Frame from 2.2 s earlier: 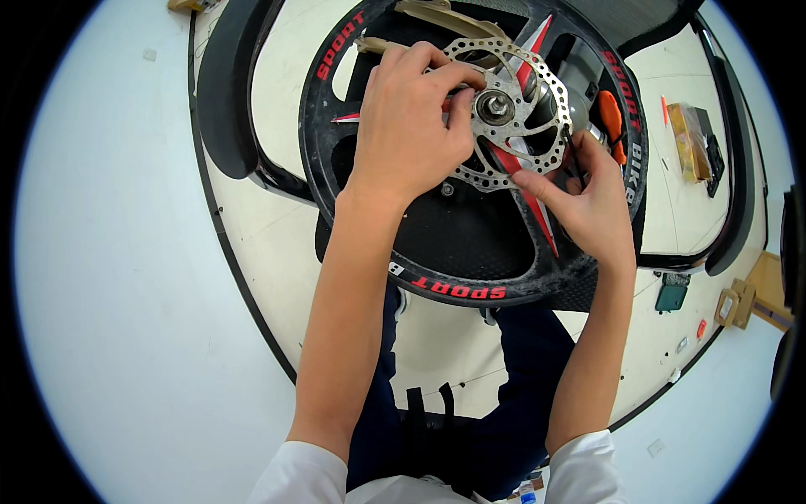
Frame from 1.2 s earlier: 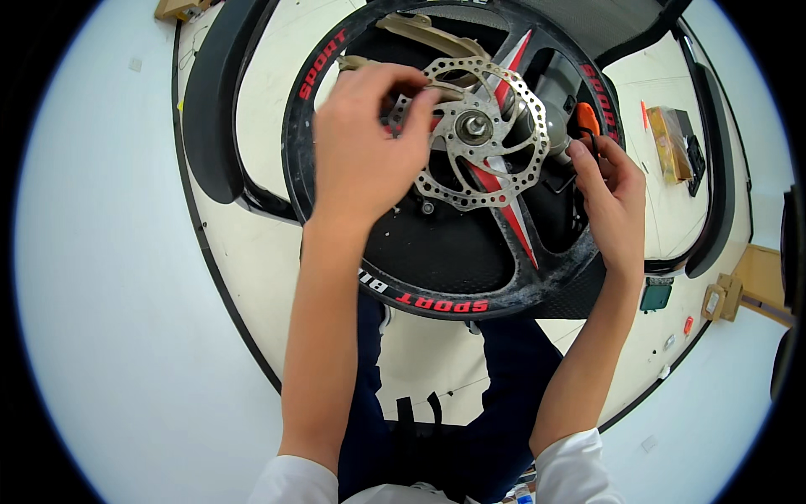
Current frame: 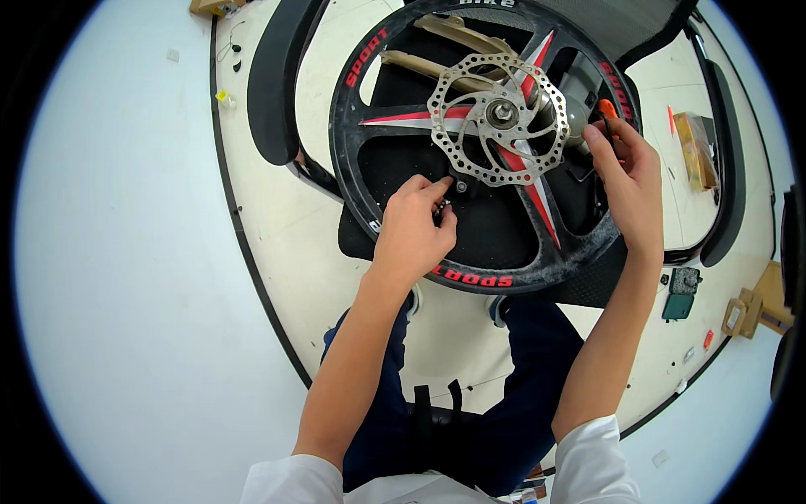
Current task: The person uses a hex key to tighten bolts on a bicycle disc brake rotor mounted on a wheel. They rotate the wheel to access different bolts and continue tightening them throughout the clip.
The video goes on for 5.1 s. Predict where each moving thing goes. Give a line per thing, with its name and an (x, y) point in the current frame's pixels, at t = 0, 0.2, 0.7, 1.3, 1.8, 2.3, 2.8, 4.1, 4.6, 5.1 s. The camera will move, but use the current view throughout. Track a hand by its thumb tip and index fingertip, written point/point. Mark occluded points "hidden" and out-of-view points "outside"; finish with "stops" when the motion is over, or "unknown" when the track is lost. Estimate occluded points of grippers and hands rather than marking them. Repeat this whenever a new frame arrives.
black L-shaped hex key: (609, 134) (595, 133) (590, 132) (594, 133) (590, 131) (595, 134) (601, 150) (570, 138) (543, 123) (531, 131)
black brake caliper: (462, 185) (462, 185) (462, 185) (452, 185) (417, 161) (402, 161) stops
small silver bolt: hidden hidden hidden hidden hidden hidden (477, 206) (500, 140) stops
left hand: (445, 206)/(450, 182) (450, 210)/(456, 193) (471, 228)/(472, 208) (468, 184)/(444, 165) (415, 173)/(409, 160) (475, 189)/(474, 171) (472, 212)/(473, 202) (498, 146)/(494, 129) stops
right hand: (588, 128)/(588, 135) (574, 130)/(576, 137) (570, 135)/(574, 139) (574, 134)/(575, 140) (569, 132)/(571, 140) (577, 133)/(579, 140) (605, 129)/(595, 139) (582, 119)/(571, 114) (556, 115)/(550, 104) (547, 127)/(543, 114)

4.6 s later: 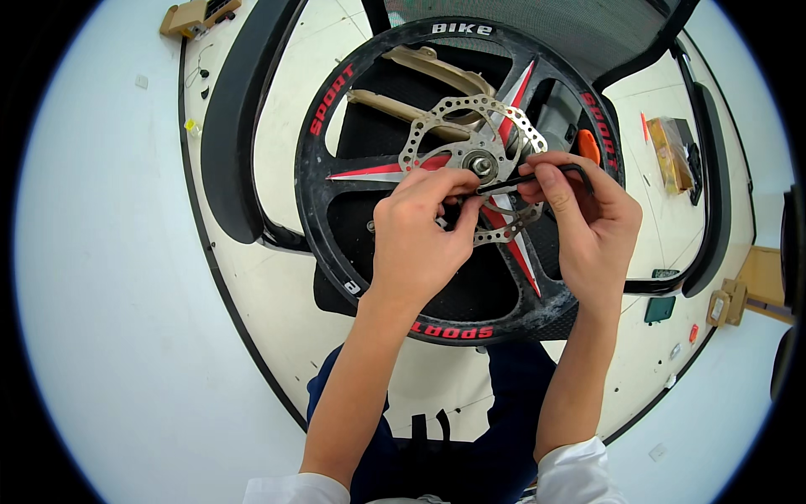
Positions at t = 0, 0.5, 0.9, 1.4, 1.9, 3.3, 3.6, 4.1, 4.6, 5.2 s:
black L-shaped hex key: (525, 180) (511, 188) (515, 190) (504, 187) (513, 181) (512, 187) (503, 188) (525, 186) (497, 185) (514, 191)
left hand: (478, 199)/(473, 181) (480, 201)/(477, 183) (472, 200)/(476, 177) (477, 202)/(483, 180) (478, 204)/(485, 182) (477, 202)/(481, 183) (477, 200)/(480, 182) (474, 203)/(476, 184) (471, 202)/(480, 184) (474, 203)/(492, 184)
right hand: (540, 172)/(533, 157) (529, 184)/(525, 168) (506, 190)/(507, 173) (523, 183)/(523, 169) (505, 191)/(517, 181) (527, 178)/(529, 164) (520, 184)/(524, 170) (502, 187)/(505, 171) (497, 193)/(497, 169) (495, 198)/(503, 172)

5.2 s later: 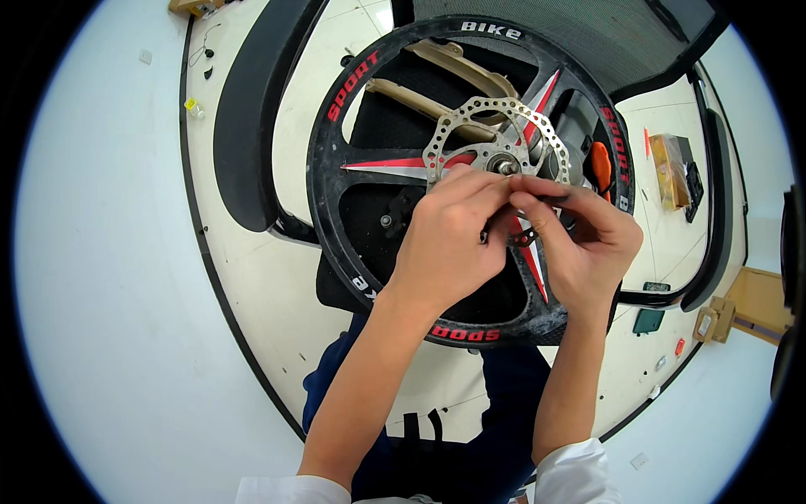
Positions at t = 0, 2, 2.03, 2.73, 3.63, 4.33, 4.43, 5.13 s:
black L-shaped hex key: (539, 198) (533, 193) (533, 194) (537, 201) (535, 195) (587, 200) (578, 198) (550, 194)
small silver bolt: hidden hidden hidden hidden hidden (463, 271) (465, 237) (485, 177)
left hand: (493, 206)/(515, 188) (500, 203)/(519, 185) (501, 203)/(519, 185) (502, 202)/(519, 187) (474, 251)/(474, 237) (454, 275)/(449, 269) (459, 245)/(459, 236) (470, 181)/(485, 163)
right hand: (520, 202)/(530, 178) (540, 205)/(548, 170) (539, 204)/(546, 173) (536, 227)/(542, 186) (554, 199)/(559, 184) (627, 182)/(619, 169) (620, 182)/(616, 168) (584, 182)/(585, 168)

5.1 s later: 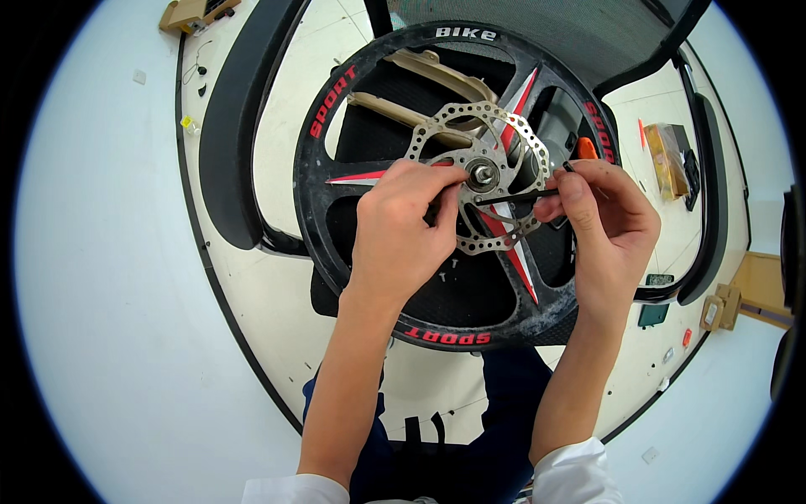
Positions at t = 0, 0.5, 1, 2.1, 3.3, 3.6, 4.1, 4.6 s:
black L-shaped hex key: (525, 197) (524, 196) (511, 183) (496, 181) (493, 175) (590, 163) (498, 181) (524, 170)
left hand: (450, 188)/(463, 169) (449, 193)/(466, 173) (463, 190)/(460, 160) (465, 196)/(462, 170) (466, 190)/(471, 170) (463, 194)/(467, 176) stops
right hand: (558, 181)/(560, 167) (557, 184)/(561, 166) (538, 181)/(544, 167) (486, 189)/(501, 166) (494, 176)/(496, 152) (567, 163)/(575, 123) (497, 191)/(499, 191) (532, 174)/(526, 178)

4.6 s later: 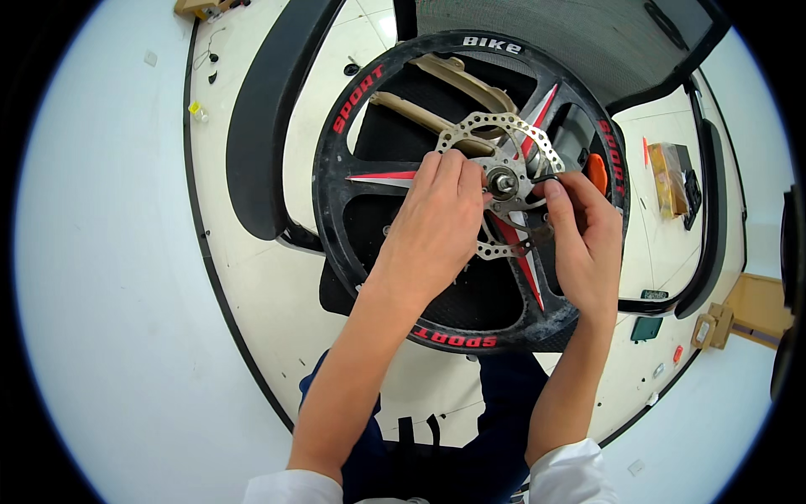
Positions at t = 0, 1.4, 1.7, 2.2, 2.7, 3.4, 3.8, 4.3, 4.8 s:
black L-shaped hex key: (542, 181) (541, 187) (540, 190) (549, 195) (546, 195) (571, 192) (559, 191) (568, 193) (546, 186)
small silver bolt: hidden (468, 284) (516, 243) (524, 199) stops
left hand: (478, 201)/(478, 184) (462, 286)/(466, 274) (497, 249)/(497, 234) (507, 203)/(510, 192) (506, 204)/(511, 192) (511, 211)/(512, 198) (511, 209)/(512, 196) (511, 208)/(510, 196) (517, 210)/(517, 193)
right hand: (549, 186)/(542, 189) (548, 197)/(547, 192) (552, 196)/(551, 191) (562, 199)/(560, 194) (558, 197)/(554, 195) (588, 180)/(581, 164) (566, 190)/(567, 175) (542, 192)/(553, 172) (541, 197)/(549, 180)

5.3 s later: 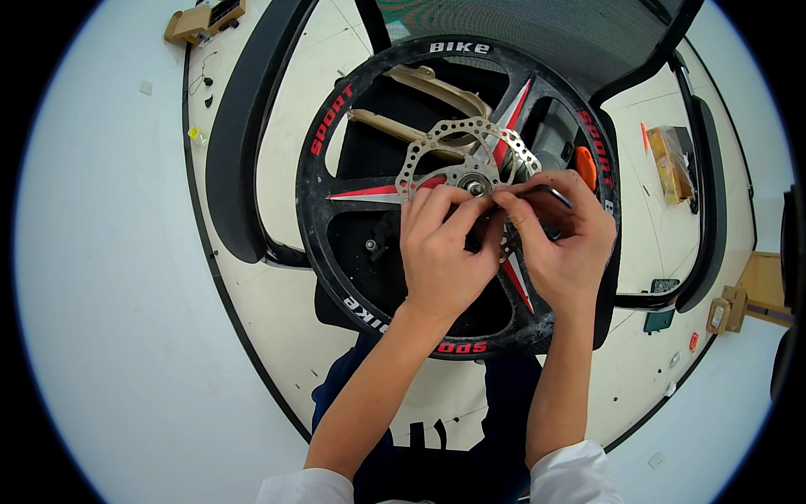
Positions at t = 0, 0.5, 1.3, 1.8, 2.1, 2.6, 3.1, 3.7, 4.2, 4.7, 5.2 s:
black L-shaped hex key: (535, 190) (512, 194) (527, 205) (529, 201) (508, 201) (522, 195) (499, 203) (516, 202) (531, 192) (518, 189) (505, 191)
small silver bolt: hidden hidden hidden hidden hidden hidden hidden (448, 276) (453, 219) (461, 199) (462, 198)
left hand: (491, 218)/(487, 204) (493, 213)/(497, 198) (500, 217)/(500, 202) (496, 212)/(499, 196) (501, 219)/(499, 201) (502, 210)/(505, 199) (419, 205)/(433, 176) (441, 281)/(436, 272) (447, 231)/(446, 218) (454, 207)/(453, 192) (455, 206)/(455, 192)
right hand: (505, 197)/(522, 184) (513, 206)/(522, 181) (509, 203)/(514, 179) (512, 197)/(516, 171) (516, 207)/(512, 185) (525, 209)/(532, 174) (509, 202)/(519, 189) (544, 198)/(546, 178) (544, 199)/(536, 176) (550, 182)/(546, 157) (533, 184)/(529, 162)

